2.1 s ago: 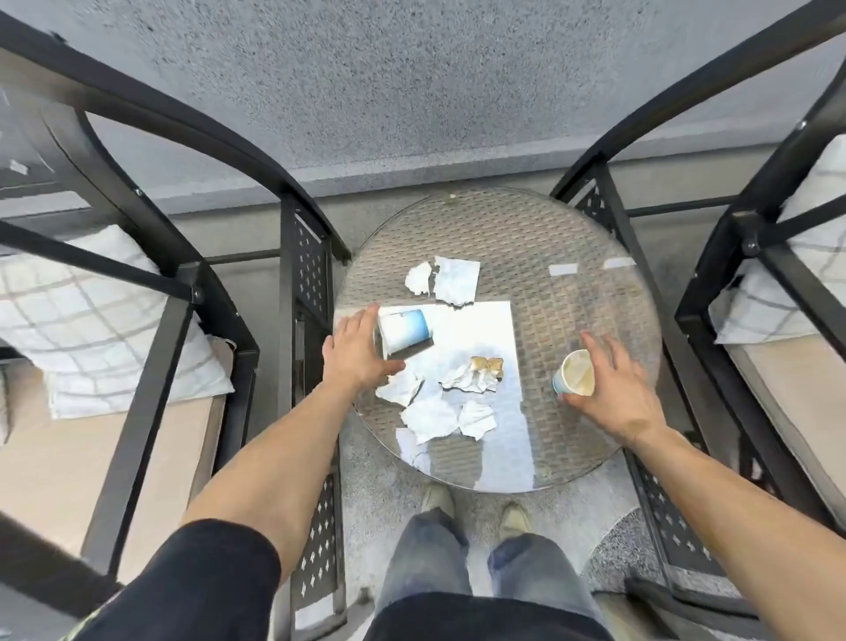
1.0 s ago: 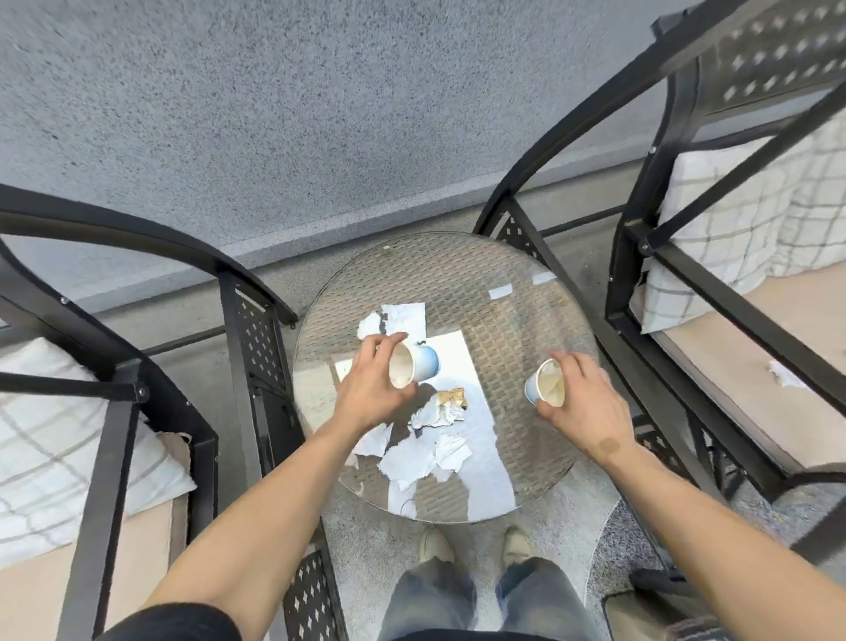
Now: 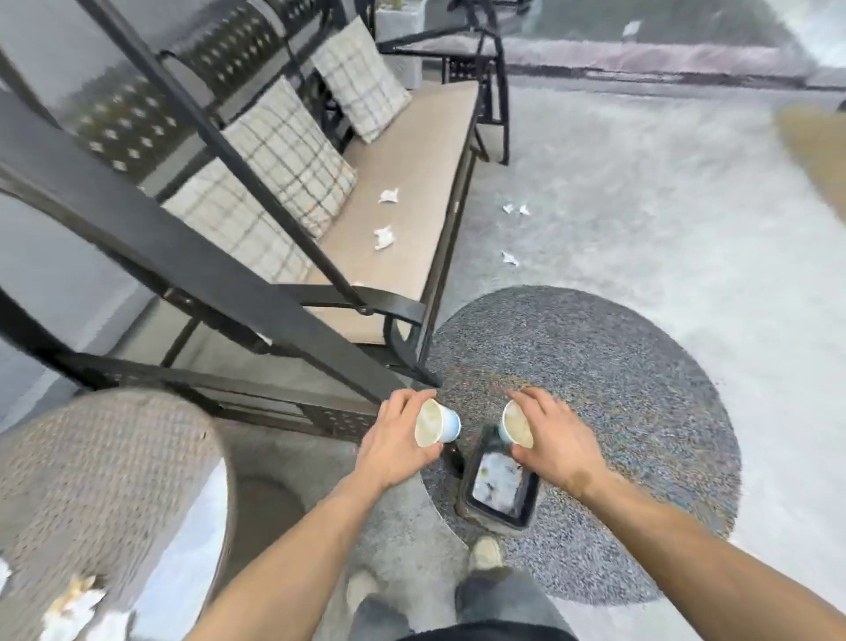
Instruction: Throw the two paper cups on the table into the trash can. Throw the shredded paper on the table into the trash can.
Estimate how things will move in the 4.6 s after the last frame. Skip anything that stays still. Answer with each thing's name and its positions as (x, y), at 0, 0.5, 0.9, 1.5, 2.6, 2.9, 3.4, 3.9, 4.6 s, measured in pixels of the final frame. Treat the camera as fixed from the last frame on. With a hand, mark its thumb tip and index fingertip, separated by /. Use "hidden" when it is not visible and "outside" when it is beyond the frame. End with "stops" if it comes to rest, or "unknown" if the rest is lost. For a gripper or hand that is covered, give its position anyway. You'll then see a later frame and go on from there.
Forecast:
blue and white paper cup: (438, 423) (499, 421) (487, 435) (496, 465) (492, 491) (492, 491) hidden hidden hidden
blue and white paper cup: (516, 424) (575, 442) (549, 450) (521, 473) (503, 465) (503, 465) hidden hidden hidden
left hand: (440, 447)/(434, 392) (501, 444)/(502, 392) (487, 453)/(496, 412) (497, 478)/(498, 447) (519, 426)/(515, 376) (499, 392)/(476, 338) (223, 511)/(164, 458) outside outside
right hand: (509, 446)/(512, 389) (561, 459)/(579, 410) (536, 455)/(558, 428) (511, 481)/(529, 460) (533, 417)/(548, 382) (498, 371)/(505, 318) (270, 467)/(255, 395) outside outside

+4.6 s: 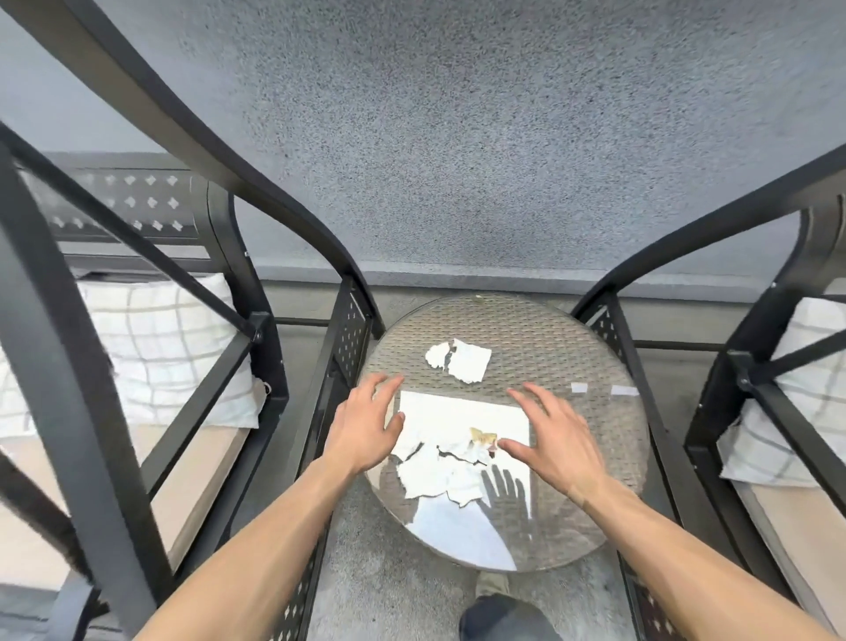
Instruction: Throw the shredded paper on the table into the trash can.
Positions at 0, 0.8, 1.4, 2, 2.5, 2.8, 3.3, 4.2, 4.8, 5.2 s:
white torn paper scraps: (420, 469) (420, 469) (422, 470) (418, 457) (423, 455) (437, 373) (443, 374) (518, 420) outside outside
stained torn paper scraps: (471, 447) (471, 447) (468, 447) (464, 443) (457, 439) (470, 381) (462, 368) (570, 437) outside outside
left hand: (400, 411)/(399, 373) (423, 485)/(407, 428) (429, 500)/(429, 455) (407, 467)/(413, 461) (408, 443)/(418, 445) (429, 370)/(436, 359) (432, 363)/(438, 361) (523, 423)/(530, 412) outside outside
right hand: (499, 442)/(512, 390) (462, 488)/(475, 423) (455, 513)/(460, 467) (468, 476)/(475, 471) (481, 451)/(467, 444) (479, 387)/(472, 372) (475, 372)/(464, 365) (579, 459)/(582, 443) outside outside

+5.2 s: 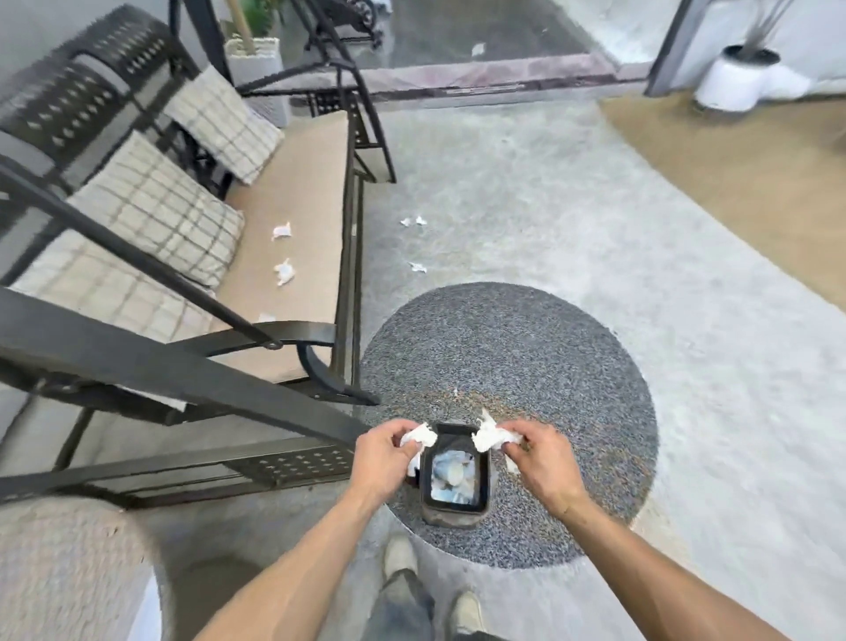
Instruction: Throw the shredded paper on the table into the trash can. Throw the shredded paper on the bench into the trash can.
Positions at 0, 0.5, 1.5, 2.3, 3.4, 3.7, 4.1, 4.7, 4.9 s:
white torn paper scraps: (419, 441) (426, 395) (447, 468) (446, 442) hidden hidden hidden hidden hidden
stained torn paper scraps: (494, 436) (494, 402) (468, 464) (461, 444) hidden hidden hidden hidden hidden
left hand: (420, 442)/(426, 433) (423, 397)/(430, 388) (443, 467)/(442, 461) (447, 443)/(443, 432) (787, 465)/(824, 376) outside unknown
right hand: (502, 445)/(496, 424) (514, 415)/(504, 397) (469, 466)/(472, 462) (470, 441)/(475, 426) outside outside unknown

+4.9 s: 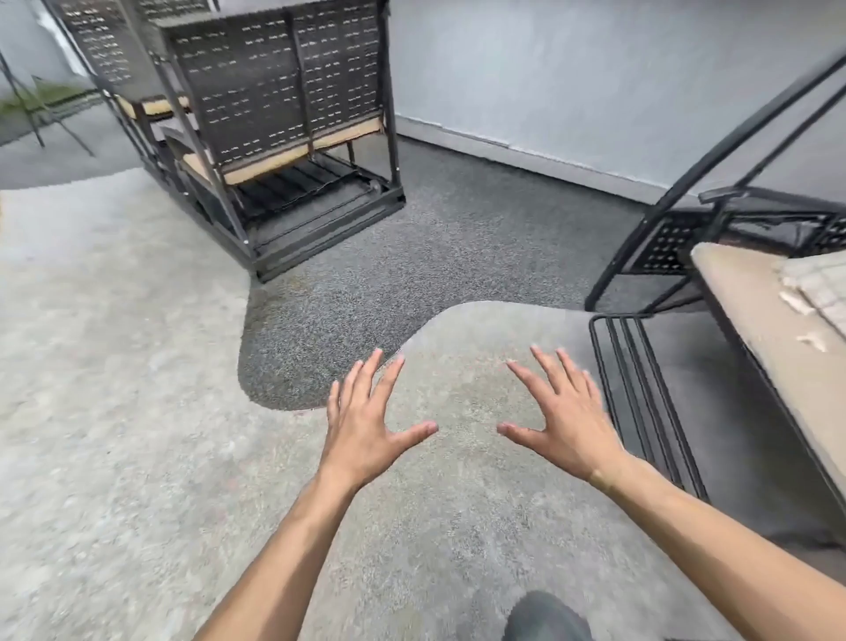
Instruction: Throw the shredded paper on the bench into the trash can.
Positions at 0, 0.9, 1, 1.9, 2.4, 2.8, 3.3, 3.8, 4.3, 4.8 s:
left hand: (435, 425)/(401, 356) (594, 254)/(582, 217) (599, 242)/(592, 205) (669, 181)/(689, 156) (769, 188)/(795, 167) (791, 198)/(815, 184) (793, 197)/(815, 194) (787, 228)/(802, 223) (768, 278)/(785, 273) (782, 280)/(780, 281)
right hand: (499, 425)/(512, 360) (654, 271)/(680, 239) (659, 258)/(686, 229) (704, 206)/(747, 196) (800, 214)/outside (831, 224)/outside (828, 222)/outside (821, 255)/outside (798, 327)/(824, 330) (809, 336)/(808, 336)

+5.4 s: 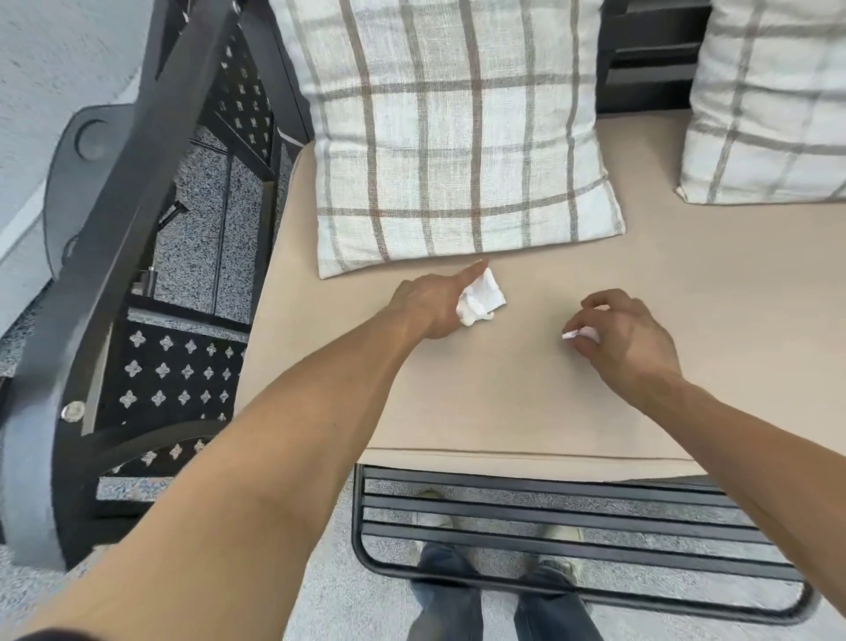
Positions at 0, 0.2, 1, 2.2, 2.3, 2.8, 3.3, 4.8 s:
small crumpled white paper scrap: (468, 312) (469, 312) (833, 317) hidden hidden hidden hidden hidden
flat white paper scrap: (482, 295) (474, 300) (815, 296) hidden hidden hidden hidden hidden
crumpled white paper scrap: (579, 333) (584, 344) outside hidden hidden hidden hidden hidden
left hand: (464, 311)/(482, 265) (460, 313)/(462, 304) (706, 316)/(764, 287) unknown
right hand: (578, 336)/(569, 333) (584, 345)/(574, 343) outside unknown

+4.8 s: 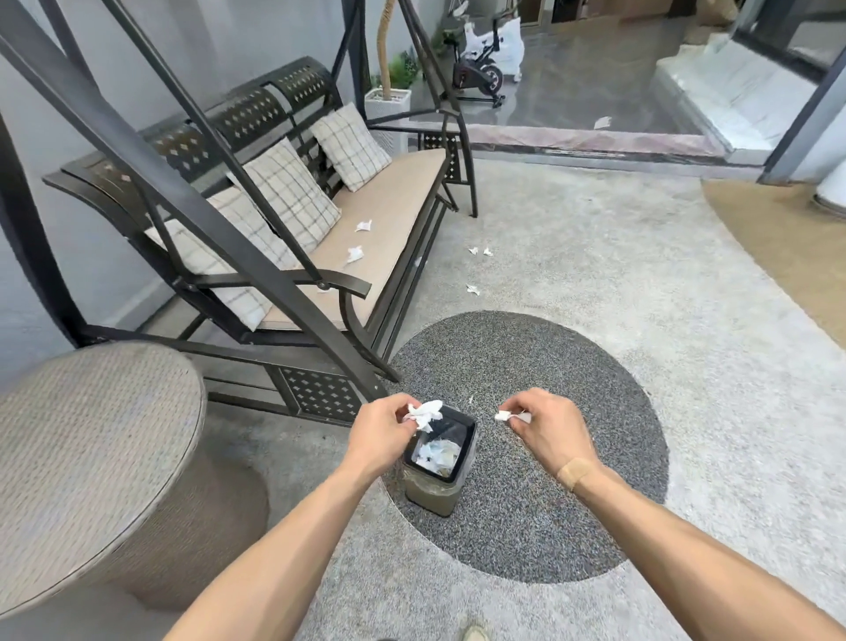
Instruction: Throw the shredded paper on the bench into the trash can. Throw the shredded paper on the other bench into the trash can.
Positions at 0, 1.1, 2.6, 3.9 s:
small crumpled white paper scrap: (422, 415) (419, 348) hidden hidden
flat white paper scrap: (427, 414) (422, 346) hidden hidden
crumpled white paper scrap: (509, 416) (459, 342) hidden hidden
left hand: (409, 424)/(423, 411) (413, 354)/(418, 348) (436, 390)/(427, 378) (559, 186)/(532, 157)
right hand: (508, 420)/(503, 413) (456, 342)/(454, 339) (455, 382)/(457, 363) (613, 188)/(618, 157)

